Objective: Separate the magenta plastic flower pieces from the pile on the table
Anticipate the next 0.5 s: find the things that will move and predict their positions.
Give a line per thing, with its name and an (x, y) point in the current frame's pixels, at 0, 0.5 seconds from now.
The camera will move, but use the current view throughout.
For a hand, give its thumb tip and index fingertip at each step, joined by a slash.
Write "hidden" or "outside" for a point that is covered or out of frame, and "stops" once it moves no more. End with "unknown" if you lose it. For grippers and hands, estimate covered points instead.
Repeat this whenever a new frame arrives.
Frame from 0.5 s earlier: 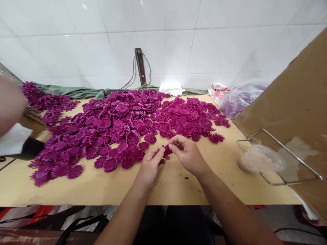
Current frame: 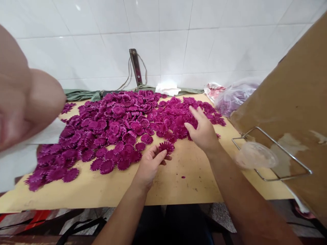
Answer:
right hand: (186, 124)/(186, 113) (170, 150)/(170, 149)

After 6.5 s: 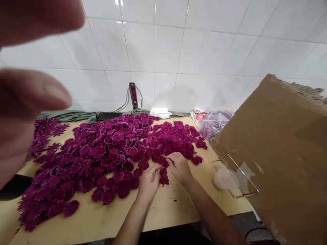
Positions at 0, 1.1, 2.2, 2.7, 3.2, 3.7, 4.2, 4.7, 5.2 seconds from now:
stack of magenta plastic flower pieces: (161, 168) (158, 166) (161, 176) (162, 177) (162, 173) (165, 173) (166, 179) (163, 175) (163, 178)
left hand: (158, 171)/(163, 167) (157, 163)/(160, 164) (163, 168)/(160, 176) (168, 175)/(165, 176) unknown
right hand: (168, 157)/(164, 157) (163, 160)/(162, 161) (160, 179)/(157, 172) (173, 157)/(170, 159) (162, 174)/(159, 170) (165, 175)/(160, 171) (180, 149)/(174, 147) (166, 172)/(163, 174) (174, 158)/(171, 150)

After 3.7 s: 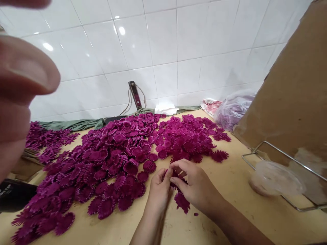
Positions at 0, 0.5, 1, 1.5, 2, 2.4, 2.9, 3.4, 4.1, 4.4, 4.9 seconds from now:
stack of magenta plastic flower pieces: (175, 174) (177, 182) (173, 177) (173, 181) (175, 178) (173, 174) (171, 176) (170, 175) (166, 185) (164, 181) (164, 181)
left hand: (174, 168)/(175, 176) (181, 175)/(174, 183) unknown
right hand: (176, 177)/(168, 172) (191, 141)/(184, 140) (176, 172)/(172, 176) (185, 154)/(180, 145) (173, 182)/(170, 173) (178, 162)/(174, 166) (175, 170)/(171, 167) (171, 180)/(167, 172) (184, 147)/(186, 151) (180, 150)/(180, 143) (165, 178)/(160, 173)

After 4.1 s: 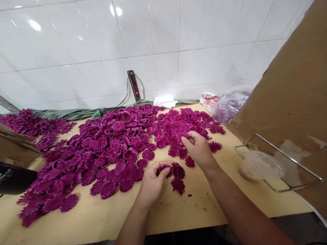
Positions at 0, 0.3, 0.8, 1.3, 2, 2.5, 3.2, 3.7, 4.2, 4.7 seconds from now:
stack of magenta plastic flower pieces: (165, 170) (163, 167) (162, 166) (164, 171) (164, 163) (159, 165) (160, 165) (161, 165) (163, 165) (158, 165)
left hand: (171, 168)/(171, 166) (171, 163)/(168, 166) (163, 155)/(163, 168) (169, 165)/(163, 175) (169, 162)/(164, 170) (164, 160)/(158, 171) (165, 162)/(163, 157) (167, 163)/(166, 158) (166, 162)/(161, 156) (160, 160)/(157, 155)
right hand: (182, 137)/(184, 141) (178, 139)/(179, 133) (163, 164)/(159, 159) (186, 131)/(181, 131) (167, 155)/(165, 158) (184, 125)/(189, 134) (177, 127)/(180, 131) (164, 164)/(163, 159) (166, 160)/(161, 162) (162, 165)/(159, 163)

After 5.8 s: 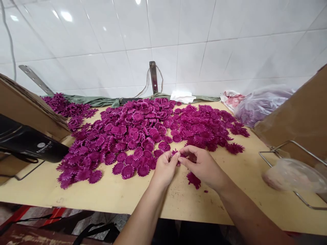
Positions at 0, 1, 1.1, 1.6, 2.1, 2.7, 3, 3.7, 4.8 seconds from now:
stack of magenta plastic flower pieces: (176, 157) (174, 157) (173, 156) (169, 158) (171, 156) (173, 156) (179, 159) (169, 152) (187, 161)
magenta plastic flower piece: hidden hidden hidden (186, 150) (182, 155) (193, 161) hidden hidden hidden
left hand: (184, 152)/(178, 162) (181, 153)/(177, 154) (180, 154)/(178, 155) (180, 156)/(181, 151) (177, 148)/(175, 151) (182, 151)/(185, 151) (192, 156)/(193, 158) (180, 150)/(175, 140) (190, 160)/(195, 156)
right hand: (179, 157)/(175, 156) (174, 162)/(174, 155) (178, 159)/(176, 156) (187, 150)/(191, 160) (186, 153)/(191, 162) (193, 153)/(195, 162) (194, 152)/(196, 164) (192, 162)/(192, 161) (194, 157)/(193, 160)

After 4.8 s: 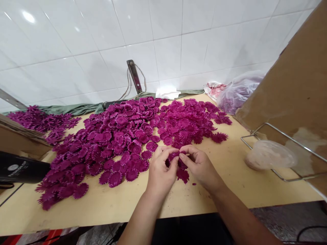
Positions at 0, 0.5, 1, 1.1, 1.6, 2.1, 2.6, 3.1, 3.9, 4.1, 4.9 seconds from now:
stack of magenta plastic flower pieces: (172, 159) (164, 157) (167, 158) (171, 158) (175, 160) (176, 161) (169, 159) (171, 157) (172, 155) (171, 156) hidden
left hand: (175, 157)/(180, 152) (171, 153)/(172, 147) (176, 154)/(177, 148) (179, 154)/(179, 148) (183, 157)/(183, 152) (183, 158)/(183, 158) (173, 153)/(173, 156) (173, 151)/(170, 156) (170, 150)/(168, 154) (173, 152)/(170, 158) (163, 137)/(161, 134)
right hand: (179, 153)/(178, 156) (228, 148)/(232, 140) (249, 153)/(251, 148) (223, 159)/(222, 149) (185, 153)/(190, 162) (181, 152)/(185, 162) (176, 158)/(183, 166) (172, 154)/(177, 161) (175, 156)/(175, 163) (177, 149)/(175, 162) (187, 139)/(185, 128)

